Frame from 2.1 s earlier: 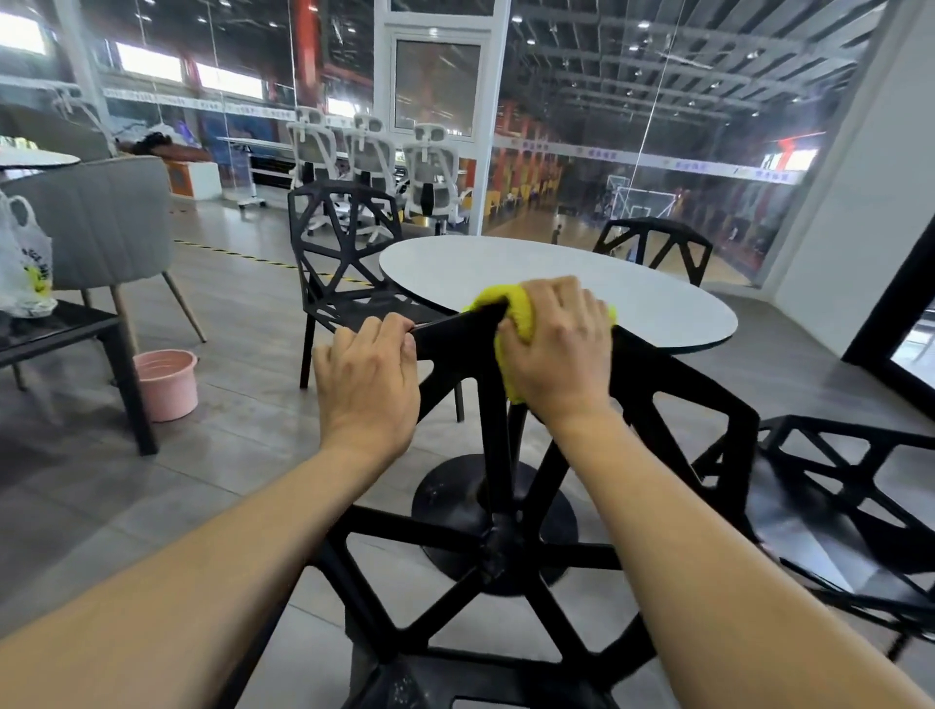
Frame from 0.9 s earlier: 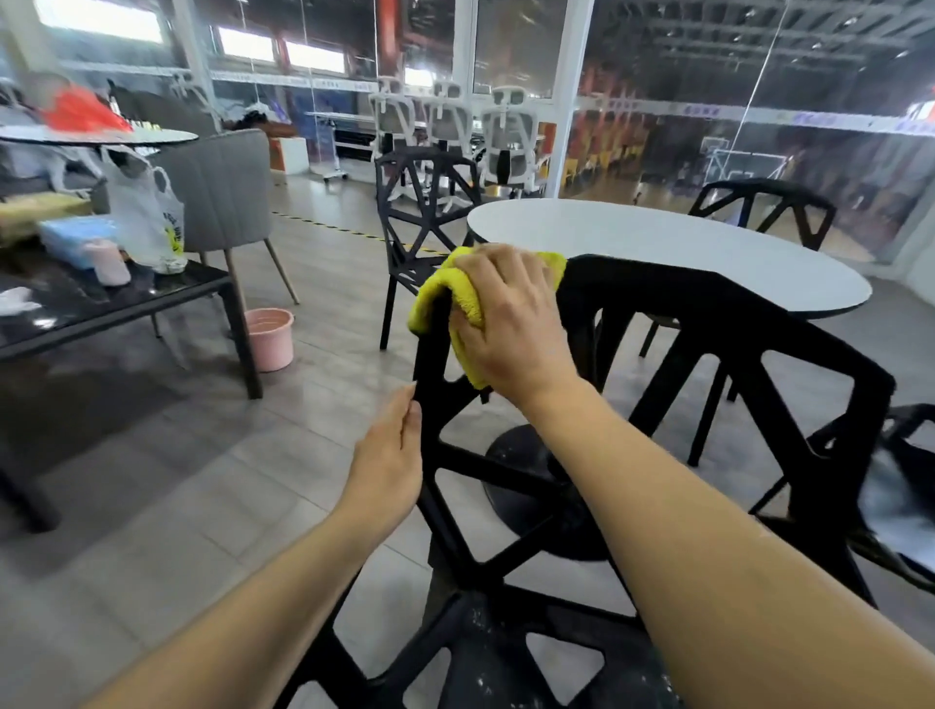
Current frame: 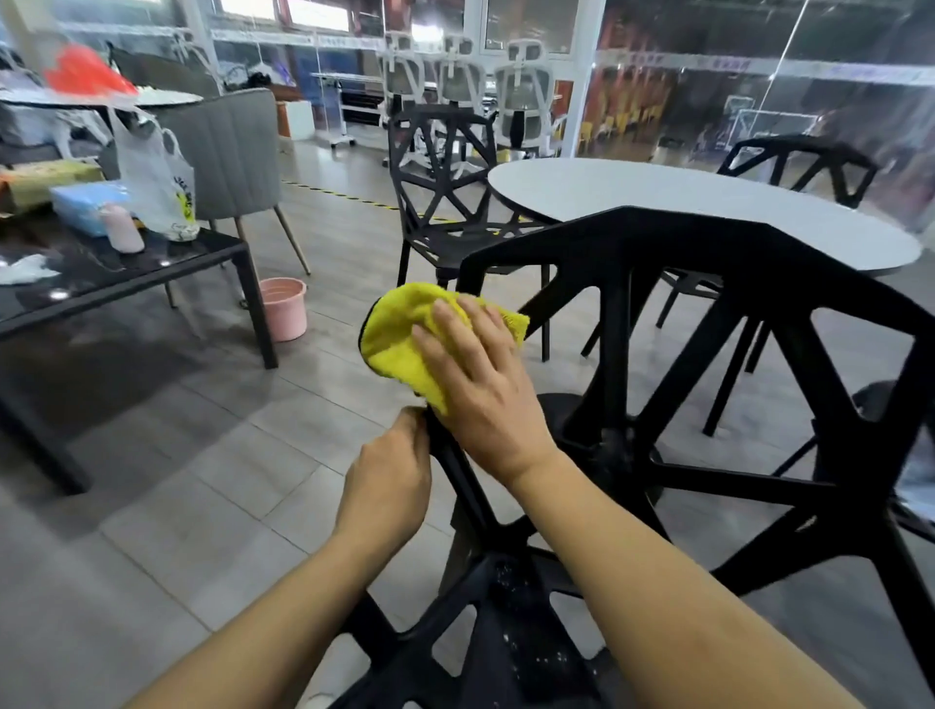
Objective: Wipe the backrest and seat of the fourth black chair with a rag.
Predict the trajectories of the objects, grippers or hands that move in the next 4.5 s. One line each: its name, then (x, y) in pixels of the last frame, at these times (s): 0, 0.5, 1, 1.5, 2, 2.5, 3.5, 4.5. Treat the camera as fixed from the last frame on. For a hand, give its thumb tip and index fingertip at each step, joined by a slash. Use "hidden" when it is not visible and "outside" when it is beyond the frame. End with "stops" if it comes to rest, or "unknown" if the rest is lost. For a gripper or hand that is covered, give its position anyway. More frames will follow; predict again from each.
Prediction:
yellow rag: (421, 339) (477, 350) (462, 373) (483, 439) (645, 278) (621, 397) (596, 487) (682, 392)
left hand: (423, 421)/(434, 431) (425, 417)/(434, 430) (420, 420)/(431, 432) (411, 429)/(420, 439) (532, 439)/(540, 408) (523, 436)/(529, 429) (526, 436)/(531, 427) (516, 439)/(529, 432)
right hand: (438, 366)/(425, 324) (487, 382)/(496, 333) (482, 412)/(485, 364) (523, 500)/(509, 420) (634, 307)/(666, 248) (621, 437)/(613, 400) (609, 512)/(598, 509) (697, 428)/(698, 388)

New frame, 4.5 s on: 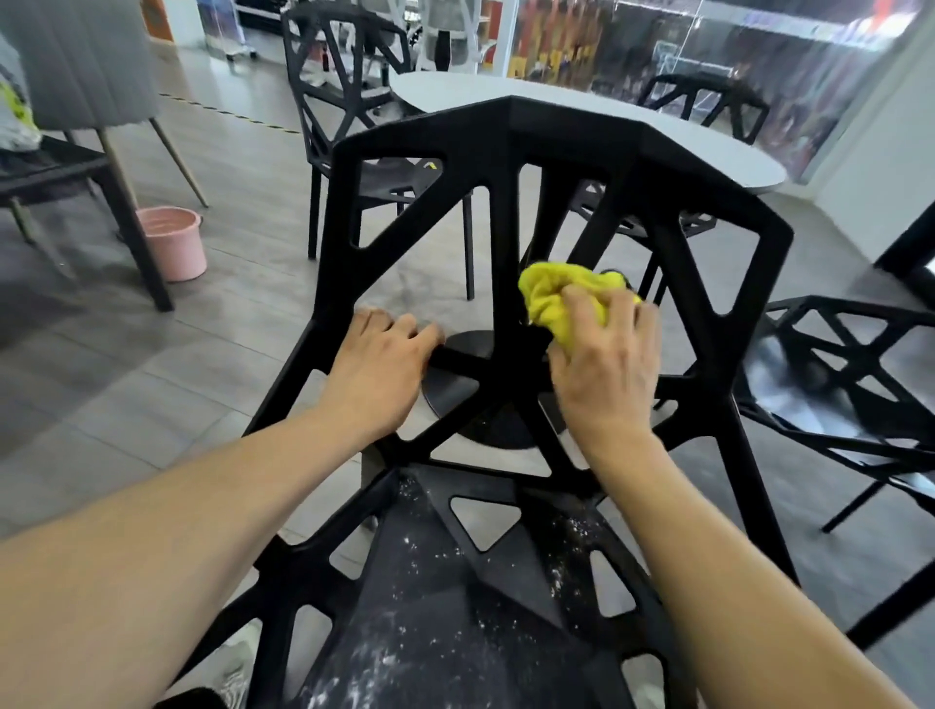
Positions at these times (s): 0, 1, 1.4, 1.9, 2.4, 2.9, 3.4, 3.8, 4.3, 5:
yellow rag: (567, 297) (532, 343) (549, 186) (546, 338) (556, 360) (560, 356) (451, 412) (326, 333) (426, 463) (429, 452)
left hand: (412, 353)/(424, 344) (408, 359)/(426, 343) (413, 353)/(427, 343) (418, 349)/(429, 341) (417, 346)/(431, 338) (371, 368)/(412, 329) (252, 437)/(281, 406) (240, 432)/(274, 411) (237, 448)/(265, 439) (279, 413)/(293, 437)
right hand: (580, 330)/(580, 291) (556, 376)/(550, 340) (549, 243)/(536, 174) (546, 382)/(522, 341) (535, 402)/(523, 359) (538, 387)/(532, 363) (434, 450)/(446, 399) (318, 393)/(322, 336) (413, 498)/(408, 488) (409, 468)/(420, 425)

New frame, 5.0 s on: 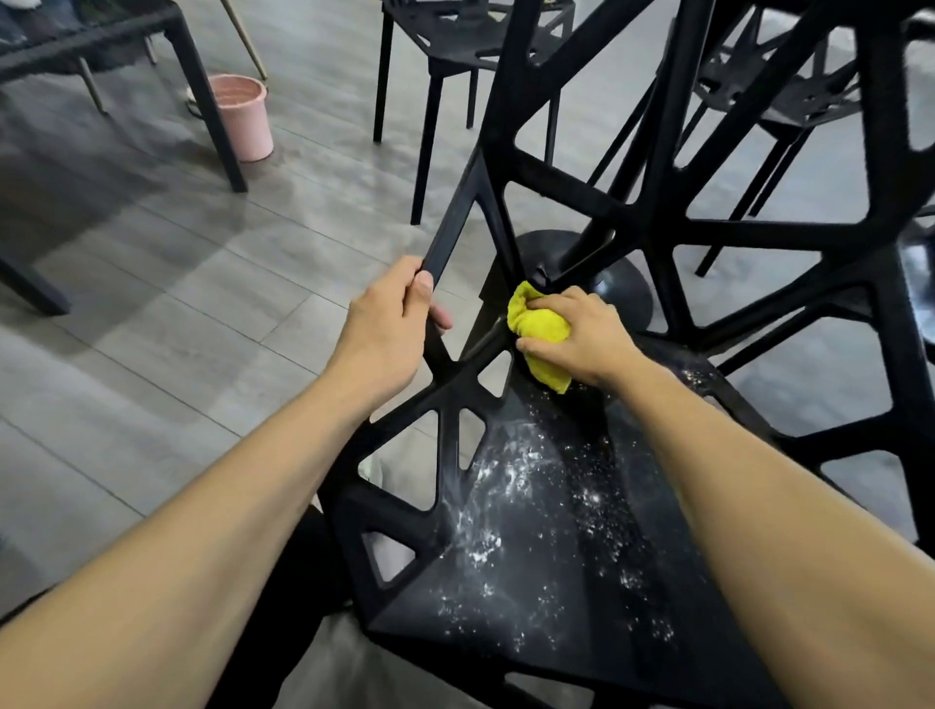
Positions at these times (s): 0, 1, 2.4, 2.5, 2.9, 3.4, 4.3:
yellow rag: (541, 333) (716, 360) (559, 390) (544, 412) (675, 434) (646, 469) (684, 401)
left hand: (422, 272)/(438, 296) (501, 399)/(493, 348) (482, 397)/(489, 351) (485, 395)/(488, 352) (477, 404)/(495, 356) (455, 444)/(482, 393) (503, 587)/(459, 431)
right hand: (522, 346)/(530, 307) (672, 374)/(699, 363) (542, 414)/(544, 372) (536, 450)/(530, 398) (662, 452)/(666, 412) (633, 489)/(646, 461) (681, 410)/(688, 384)

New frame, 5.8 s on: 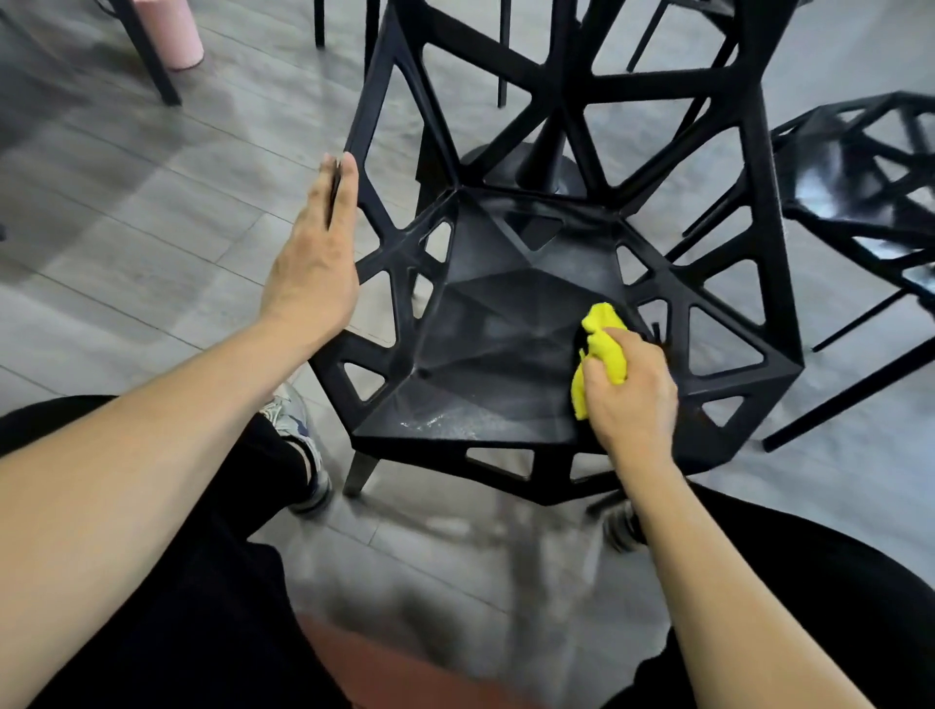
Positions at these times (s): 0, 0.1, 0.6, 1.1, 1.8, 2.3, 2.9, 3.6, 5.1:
yellow rag: (600, 355) (513, 360) (575, 401) (407, 399) (581, 344) (599, 216) (478, 206) (500, 291) (355, 270)
left hand: (326, 261)/(346, 160) (323, 262)/(345, 158) (393, 305)/(422, 254) (378, 319)/(414, 277) (487, 360)/(488, 325) (477, 364)/(481, 330) (478, 358)/(482, 321) (457, 352)/(458, 344) (325, 181)/(334, 170)
right hand: (590, 359)/(603, 325) (506, 366)/(517, 325) (558, 423)/(584, 382) (379, 442)/(393, 386) (574, 356)/(580, 315) (586, 218)/(608, 210) (463, 199)/(469, 181) (501, 300)/(501, 272) (351, 281)/(368, 247)

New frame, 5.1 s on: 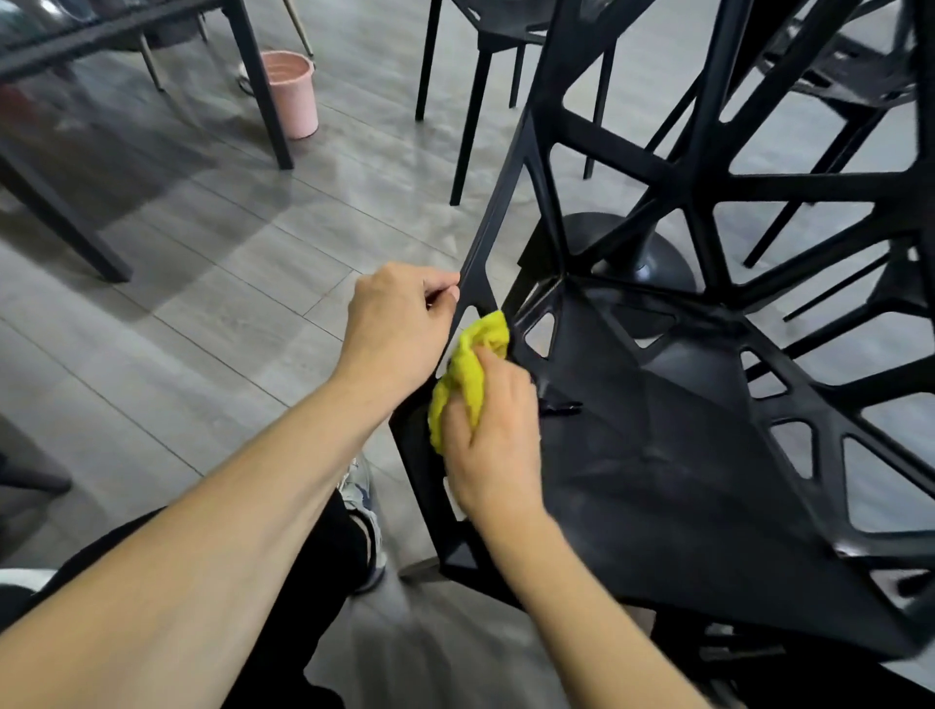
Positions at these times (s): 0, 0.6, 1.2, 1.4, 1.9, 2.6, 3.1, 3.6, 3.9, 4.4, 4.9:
yellow rag: (466, 376) (547, 154) (418, 351) (458, 260) (454, 242) (508, 429) (526, 323) (573, 352) (700, 366) (595, 273) (624, 270)
left hand: (450, 286)/(459, 272) (445, 309)/(473, 283) (356, 280)/(385, 278) (360, 297)/(397, 293) (362, 251)/(398, 278) (416, 339)/(458, 280) (413, 336)/(450, 272) (416, 336)/(450, 271) (512, 350)/(517, 274) (558, 380)/(543, 338) (558, 379)/(543, 335)
right hand: (463, 390)/(479, 350) (541, 145)/(572, 123) (371, 399)/(410, 336) (419, 277)/(463, 233) (421, 277)/(462, 231) (486, 439)/(507, 409) (513, 313)/(535, 310) (549, 355)/(565, 332) (667, 378)/(710, 343) (577, 275)/(582, 264) (608, 257)/(626, 251)

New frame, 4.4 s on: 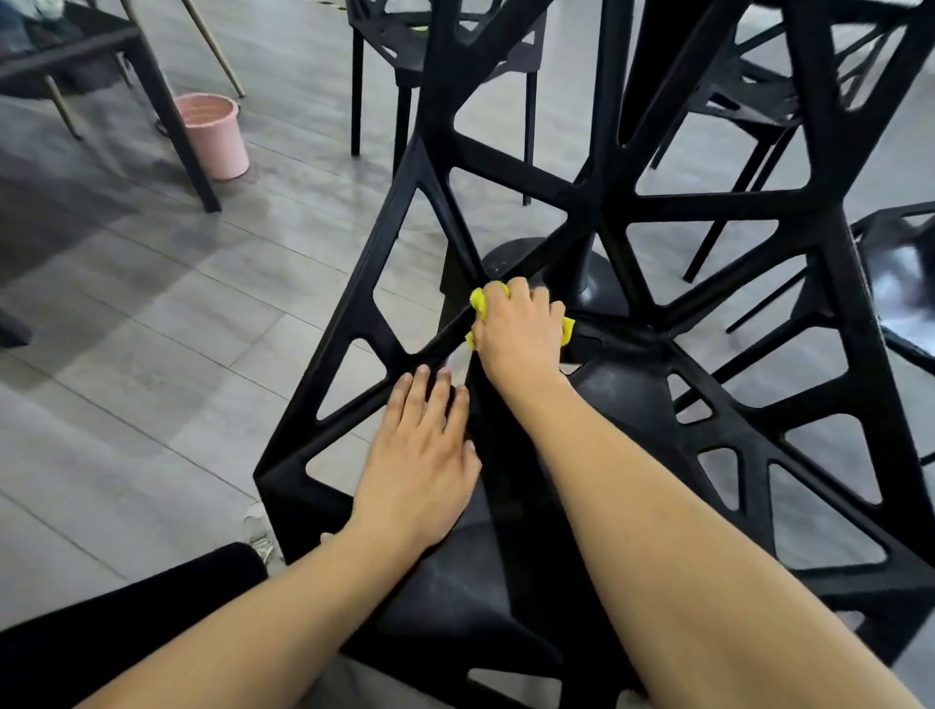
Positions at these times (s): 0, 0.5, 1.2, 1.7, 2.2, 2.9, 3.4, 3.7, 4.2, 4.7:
yellow rag: (508, 311) (541, 305) (701, 354) (658, 426) (658, 442) (819, 564) (890, 502) (818, 442) (657, 336) (710, 484)
left hand: (466, 437)/(452, 389) (465, 437)/(451, 386) (471, 443)/(454, 395) (459, 433)/(452, 393) (444, 439)/(446, 399) (587, 525)/(572, 482) (657, 473)/(650, 418) (647, 469)/(627, 409) (644, 465)/(625, 408) (621, 463)/(594, 421)
right hand: (488, 315)/(495, 302) (521, 293)/(542, 285) (699, 353)/(718, 342) (628, 451)/(646, 434) (639, 480)/(640, 432) (761, 601)/(778, 564) (842, 533)/(844, 493) (786, 475)/(778, 461) (636, 338)/(643, 328) (689, 483)/(684, 462)

